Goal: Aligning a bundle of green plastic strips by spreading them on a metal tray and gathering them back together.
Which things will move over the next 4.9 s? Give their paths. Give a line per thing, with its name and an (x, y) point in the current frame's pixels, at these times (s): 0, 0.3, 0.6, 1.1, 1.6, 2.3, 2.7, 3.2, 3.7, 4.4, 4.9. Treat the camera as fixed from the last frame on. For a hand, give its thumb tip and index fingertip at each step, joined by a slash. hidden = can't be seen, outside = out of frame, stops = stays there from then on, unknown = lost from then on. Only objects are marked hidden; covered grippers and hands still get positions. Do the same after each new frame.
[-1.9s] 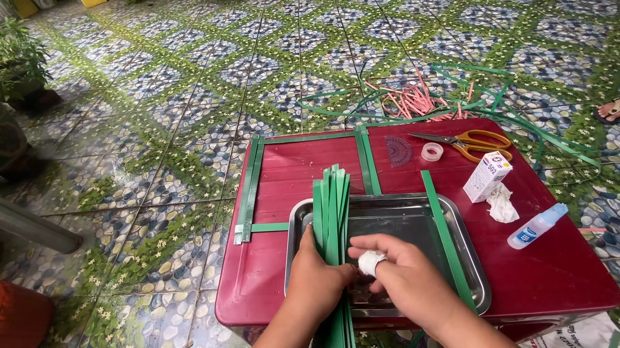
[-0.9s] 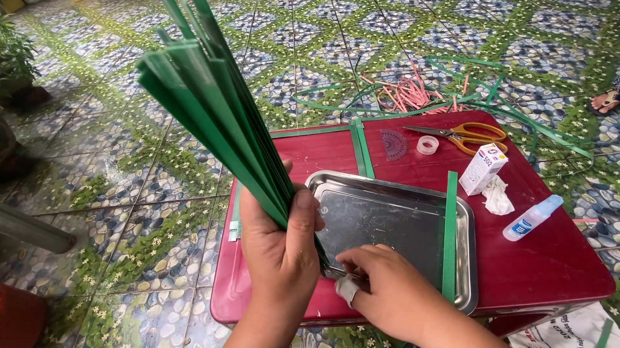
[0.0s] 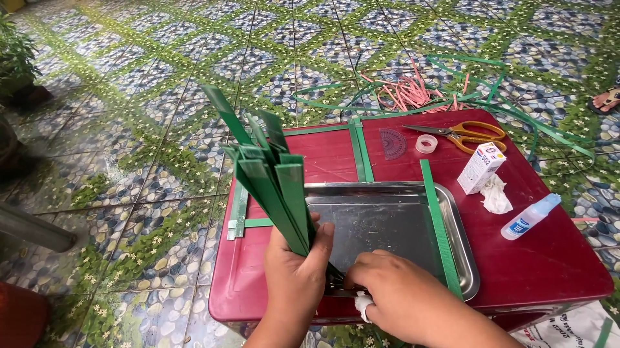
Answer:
bundle of green plastic strips: (289, 208) (280, 203) (274, 216) (302, 199) (298, 197) (337, 237) (339, 237) (366, 244) (390, 251) (397, 239) (390, 245)
single green plastic strip: (441, 232) (441, 232) (441, 232) (441, 232) (444, 247) (382, 235) (367, 234) (367, 238) hidden hidden hidden
left hand: (329, 228)/(317, 219) (319, 221)/(318, 214) (322, 226)/(321, 210) (350, 232)/(346, 241) (342, 228)/(346, 229) (370, 259)/(384, 260) (373, 263)/(381, 272) (399, 291)/(389, 302) (410, 333)/(408, 340) (392, 278)/(398, 272) (384, 272)/(389, 264)
right hand: (371, 301)/(348, 294) (373, 302)/(352, 294) (359, 300)/(349, 285) (360, 291)/(354, 280) (445, 245)/(451, 244) (375, 234)/(373, 224) (365, 239)/(366, 235) (354, 240)/(351, 239) (371, 231)/(355, 234) (381, 216)/(373, 223) (388, 207)/(363, 221)

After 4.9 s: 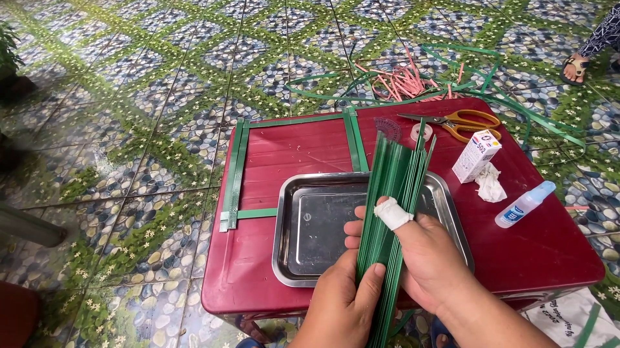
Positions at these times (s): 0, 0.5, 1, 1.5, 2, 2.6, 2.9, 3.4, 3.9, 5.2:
bundle of green plastic strips: (386, 237) (376, 247) (333, 243) (322, 245) stops
single green plastic strip: hidden hidden (353, 239) (382, 239) (397, 242) stops
single green plastic strip: hidden hidden hidden hidden hidden (339, 247) (367, 243) (377, 252) stops
single green plastic strip: hidden hidden hidden hidden hidden hidden hidden (349, 249) (384, 246) (384, 246)
left hand: (380, 265)/(385, 256) (391, 269)/(397, 279) (364, 260)/(365, 263) (348, 250)/(347, 263) (354, 249)/(350, 254) (350, 247)/(349, 257) (347, 249)/(346, 247) (350, 249)/(345, 246) (347, 243)/(338, 249) (349, 246)/(346, 246)
right hand: (384, 199)/(359, 213) (374, 204)/(356, 230) (345, 241)/(354, 251) (387, 225)/(378, 210) (359, 240)/(350, 241) (358, 248)/(343, 246) (377, 223)/(365, 221) (361, 238)/(350, 241) stops

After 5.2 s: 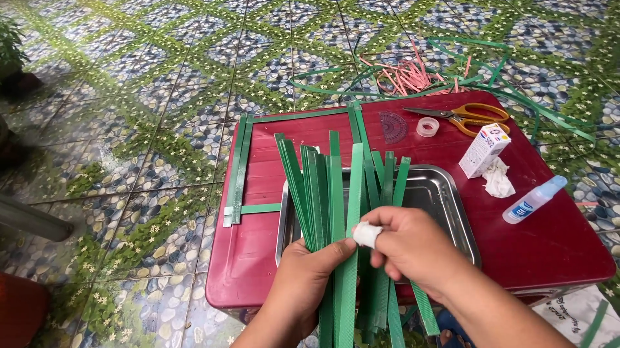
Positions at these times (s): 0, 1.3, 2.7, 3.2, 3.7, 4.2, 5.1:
left hand: (354, 242)/(350, 241) (353, 246)/(354, 244) (346, 231)/(344, 238) (342, 234)/(336, 230) (339, 227)/(340, 231) (338, 234)/(338, 228) (340, 230)/(334, 236)
right hand: (363, 235)/(354, 237) (375, 228)/(357, 223) (376, 222)/(366, 219) (376, 228)/(362, 218) (362, 243)/(351, 249) (373, 234)/(370, 240) (383, 222)/(387, 212)

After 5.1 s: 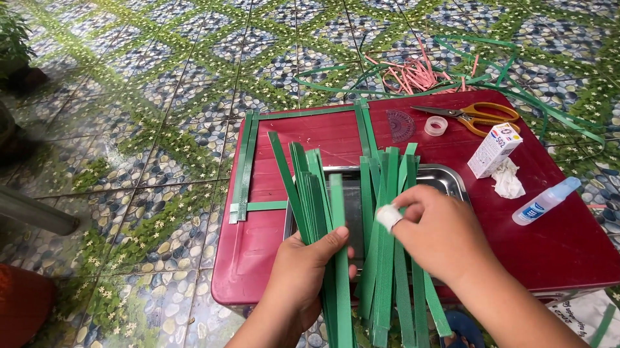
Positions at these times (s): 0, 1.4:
bundle of green plastic strips: (323, 237) (351, 239)
left hand: (347, 228)/(340, 234) (356, 202)/(348, 206)
right hand: (390, 221)/(393, 211) (365, 247)/(351, 210)

